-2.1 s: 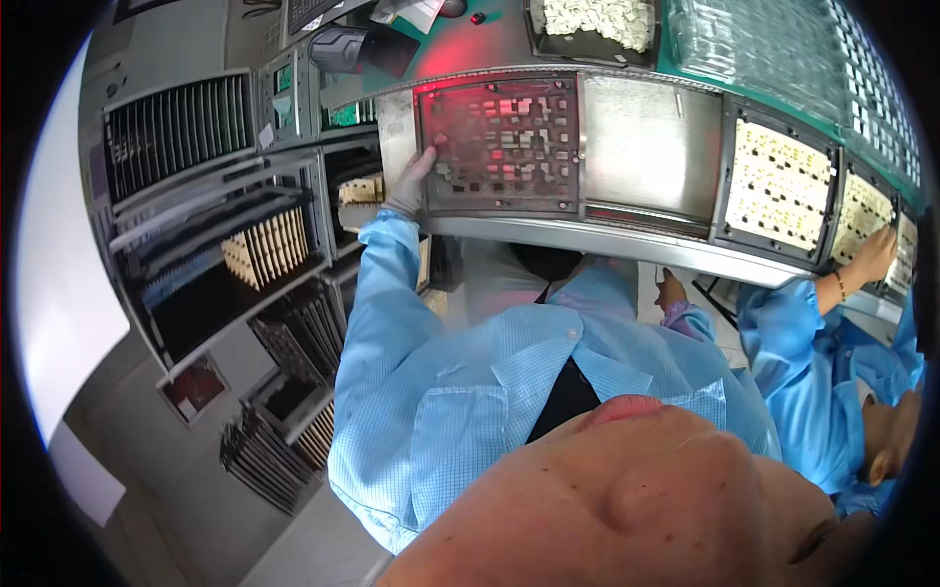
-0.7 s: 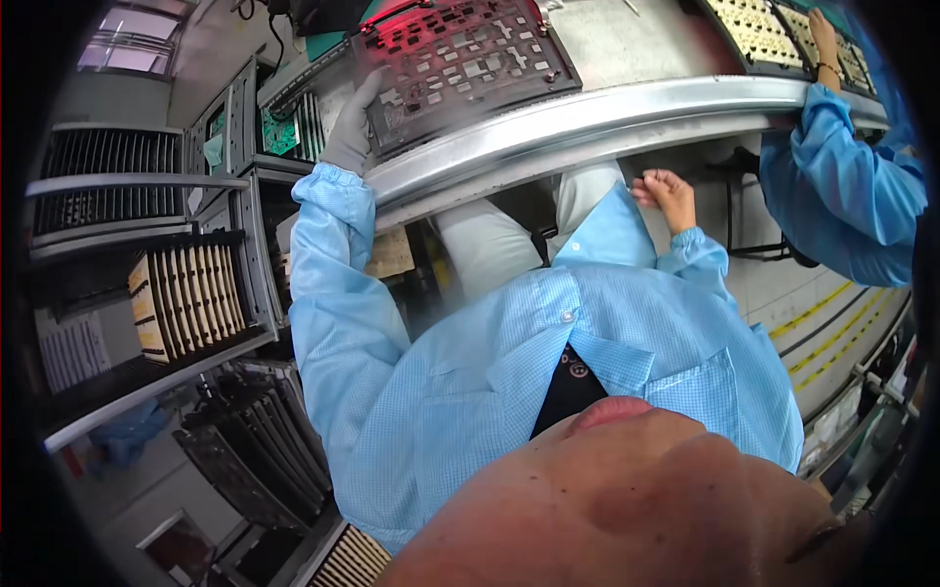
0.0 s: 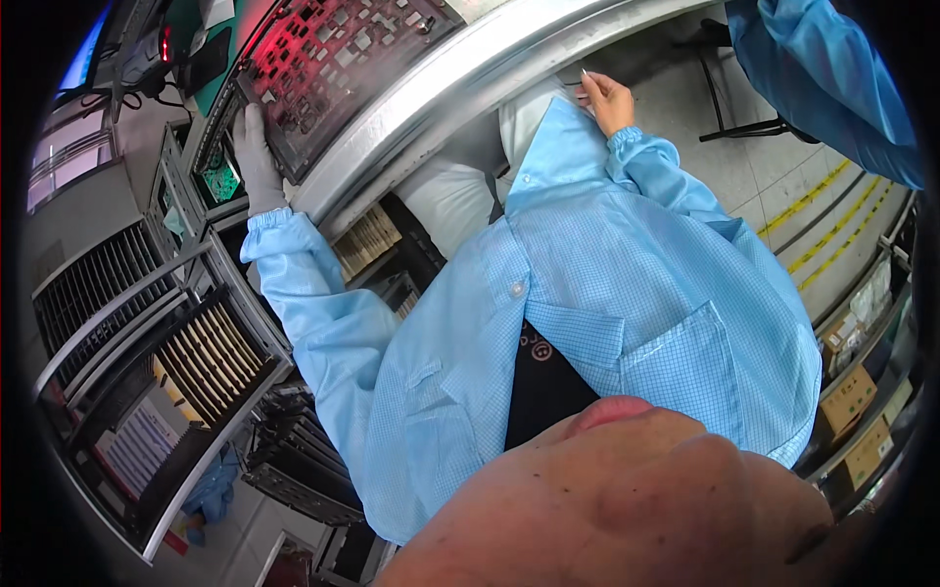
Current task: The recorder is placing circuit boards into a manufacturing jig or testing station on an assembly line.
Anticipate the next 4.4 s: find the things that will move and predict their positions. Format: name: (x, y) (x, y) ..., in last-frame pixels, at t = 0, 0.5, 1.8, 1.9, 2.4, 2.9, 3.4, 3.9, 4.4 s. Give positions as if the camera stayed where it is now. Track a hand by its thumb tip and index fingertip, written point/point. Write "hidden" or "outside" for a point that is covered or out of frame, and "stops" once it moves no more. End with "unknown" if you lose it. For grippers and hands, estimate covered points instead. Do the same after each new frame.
black perforated carrier tray: (338, 62) (343, 57) (248, 95) stops
cream circuit board: (173, 389) (173, 389) (173, 389) (173, 389) (167, 385) (215, 275) outside (262, 37) (267, 17)
left hand: (254, 107)/(256, 99) (271, 111)/(250, 114) (282, 133)/(277, 89) (217, 168)/(208, 138) (184, 386)/(182, 392) (265, 349)/(255, 340) (259, 126)/(220, 124) (286, 131)/(266, 111) (269, 130)/(262, 113)
right hand: (583, 80)/(581, 77) (583, 69)/(583, 69) (568, 102)/(571, 102) (523, 90)/(534, 98) (453, 129)/(445, 130) (341, 93)/(319, 163) outside outside outside

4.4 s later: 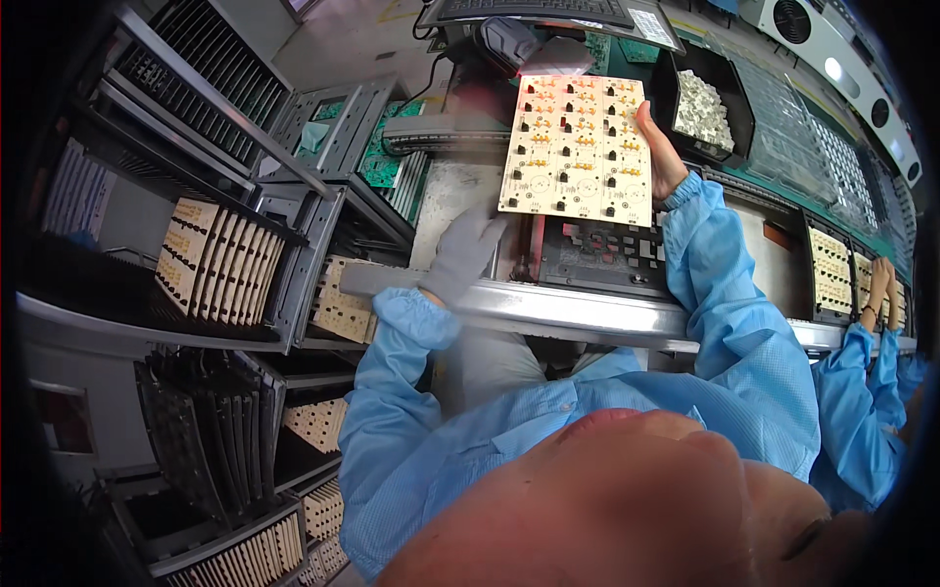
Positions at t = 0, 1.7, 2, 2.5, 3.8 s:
black perforated carrier tray: (605, 239) (655, 227) (656, 231) stops
cream circuit board: (579, 150) (645, 223) (647, 230) (648, 232) (658, 232)
left hand: (501, 217)/(500, 195) (586, 242)/(595, 211) (591, 256)/(602, 222) (668, 265)/(685, 256) (616, 156)/(620, 148)
right hand: (644, 103)/(596, 110) (693, 237)/(695, 216) (715, 273)/(713, 262) (716, 280)/(719, 271) (708, 293)/(737, 302)

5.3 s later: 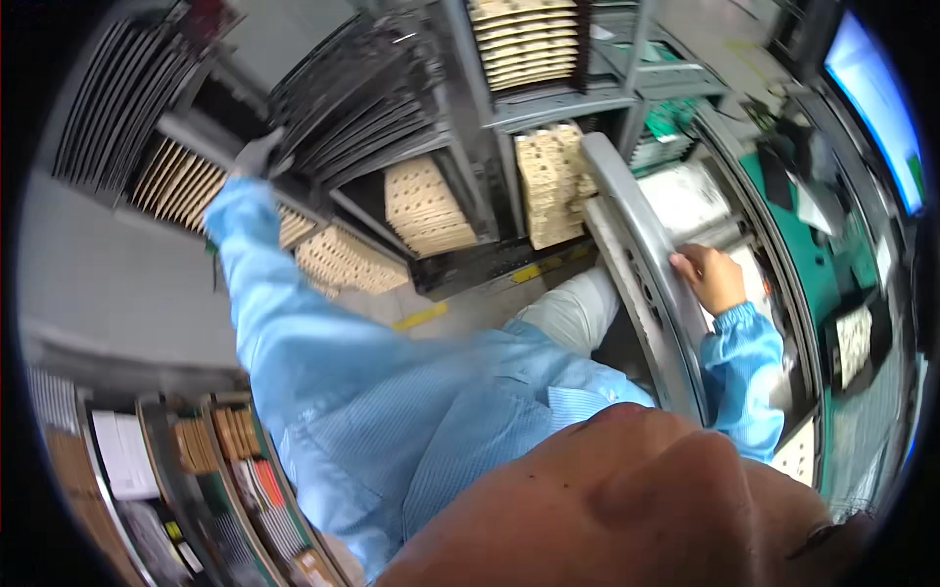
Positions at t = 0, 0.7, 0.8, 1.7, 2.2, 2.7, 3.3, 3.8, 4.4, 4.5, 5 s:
black perforated carrier tray: (338, 85) (453, 156) (476, 173) (749, 267) (751, 271) (731, 271) (744, 315) (746, 377) (746, 377) (752, 294) (751, 296)
cream circuit board: outside outside outside outside outside outside (511, 4) (707, 179) (782, 328) (792, 345) (819, 274)
left hand: (279, 131)/(284, 132) (547, 216)/(564, 194) (547, 213)/(565, 190) (682, 197)/(681, 203) (700, 208)/(694, 221) (640, 62)/(648, 60) (512, 2)/outside (681, 168)/(672, 154) (731, 231)/(752, 208) (719, 221)/(728, 190) (716, 245)/(725, 226)
right hand: (674, 259)/(682, 252) (617, 223)/(607, 220) (594, 218)/(580, 221) (761, 302)/(780, 275) (773, 306)/(780, 285) (770, 300)/(769, 285) (739, 321)/(746, 308) (723, 306)/(700, 277) (759, 340)/(770, 315) (772, 341)/(773, 324) (815, 291)/(811, 275)

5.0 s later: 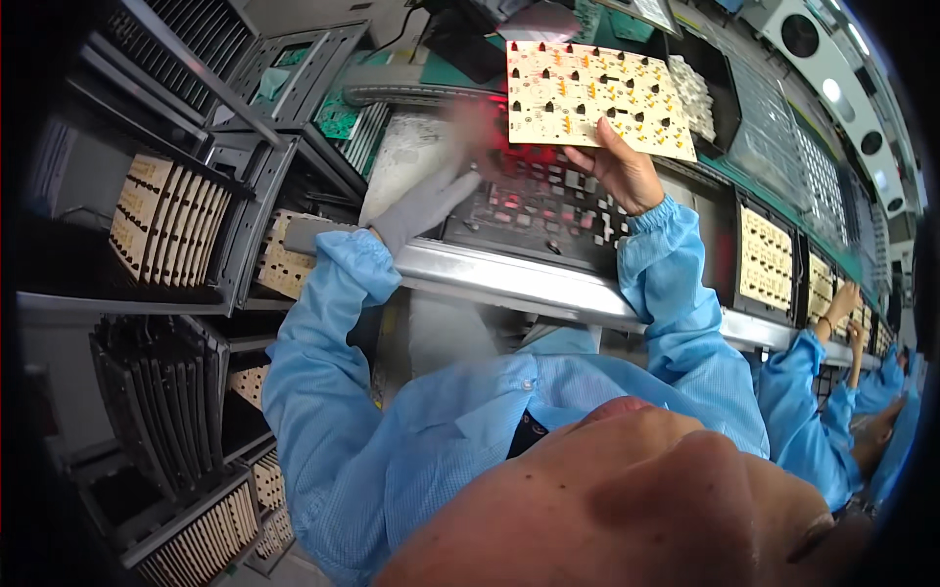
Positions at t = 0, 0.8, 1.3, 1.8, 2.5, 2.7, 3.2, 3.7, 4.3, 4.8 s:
black perforated carrier tray: (543, 205) (551, 223) (595, 182) (595, 182) (594, 199) (588, 200) (612, 206) (639, 202) (635, 209) (635, 210)
cream circuit board: (596, 98) (550, 129) (571, 232) (593, 196) (589, 194) (583, 194) (601, 200) (618, 198) stops
left hand: (475, 179)/(470, 146) (486, 190)/(488, 176) (503, 204)/(542, 204) (566, 222)/(597, 225) (559, 111)/(560, 97) (557, 113)/(557, 100) (565, 119)/(585, 106) (527, 238)/(534, 228) (532, 227)/(535, 218) (533, 219)/(537, 213)
right hand: (607, 121)/(590, 104) (614, 99)/(577, 103) (633, 157)/(594, 185) (621, 257)/(621, 221) (662, 154)/(671, 152) (651, 156)/(658, 154) (657, 274)/(680, 259) (687, 119)/(684, 111) (647, 95)/(644, 88) (647, 100)/(645, 92)

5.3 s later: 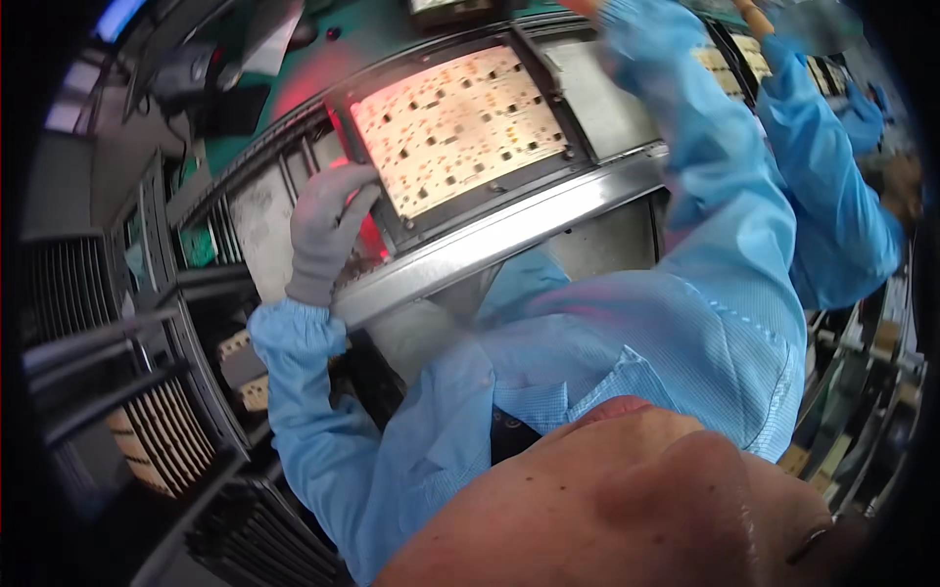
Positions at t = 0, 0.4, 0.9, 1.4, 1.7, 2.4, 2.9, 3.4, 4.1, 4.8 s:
black perforated carrier tray: (458, 132) (458, 135) (470, 129) (471, 128) (469, 130) (495, 124) (588, 87) (612, 92) (640, 78) (640, 78)
cream circuit board: (458, 129) (461, 130) (475, 123) (478, 123) (474, 127) (495, 119) (586, 83) (610, 88) (639, 76) (639, 76)
black perforated carrier tray: hidden hidden hidden hidden hidden hidden hidden hidden outside (347, 247)
left hand: (374, 195)/(369, 177) (361, 184)/(361, 167) (364, 188)/(366, 171) (360, 197)/(363, 177) (366, 202)/(367, 183) (188, 446)/(170, 432) (209, 489)/(190, 481) (186, 503)/(168, 496) outside (238, 307)/(262, 270)
right hand: outside (526, 47)/(530, 40) (528, 48)/(529, 40) (530, 48)/(531, 44) (542, 57)/(531, 53) (371, 246)/(368, 231) (431, 164)/(467, 147) (442, 164)/(456, 145) (435, 288)/(409, 286) (387, 83)/(390, 91)

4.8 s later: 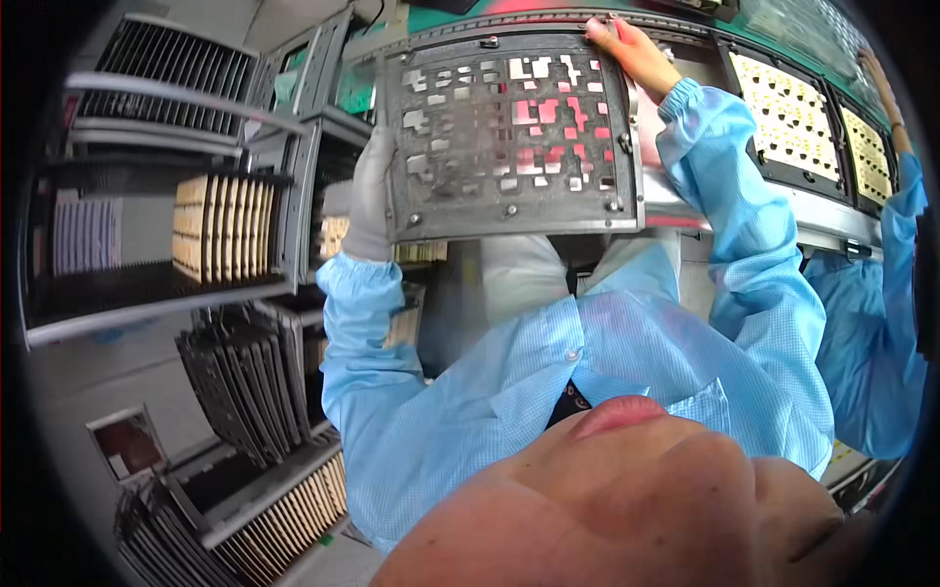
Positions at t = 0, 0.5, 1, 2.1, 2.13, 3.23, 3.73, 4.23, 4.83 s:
black perforated carrier tray: (507, 135) (536, 103) (542, 95) (619, 107) (619, 107) (590, 127) (596, 134) (602, 79) (602, 79)
cream circuit board: (188, 230) (188, 230) (194, 226) (364, 94) (388, 98) (555, 7) (531, 10) (559, 70) (590, 80)
left hand: (385, 129)/(420, 116) (439, 84)/(454, 90) (252, 165)/(233, 153) (315, 231)/(305, 222) (335, 237)/(323, 227) (513, 100)/(505, 76) (489, 75)/(481, 58) (477, 73)/(524, 75) (600, 118)/(639, 108)
right hand: (594, 25)/(591, 37) (620, 22)/(594, 42) (629, 36)/(638, 41) (579, 108)/(539, 133) (549, 148)/(497, 186) (610, 1)/(575, 1) outside outside/(560, 17) (663, 145)/(651, 105)

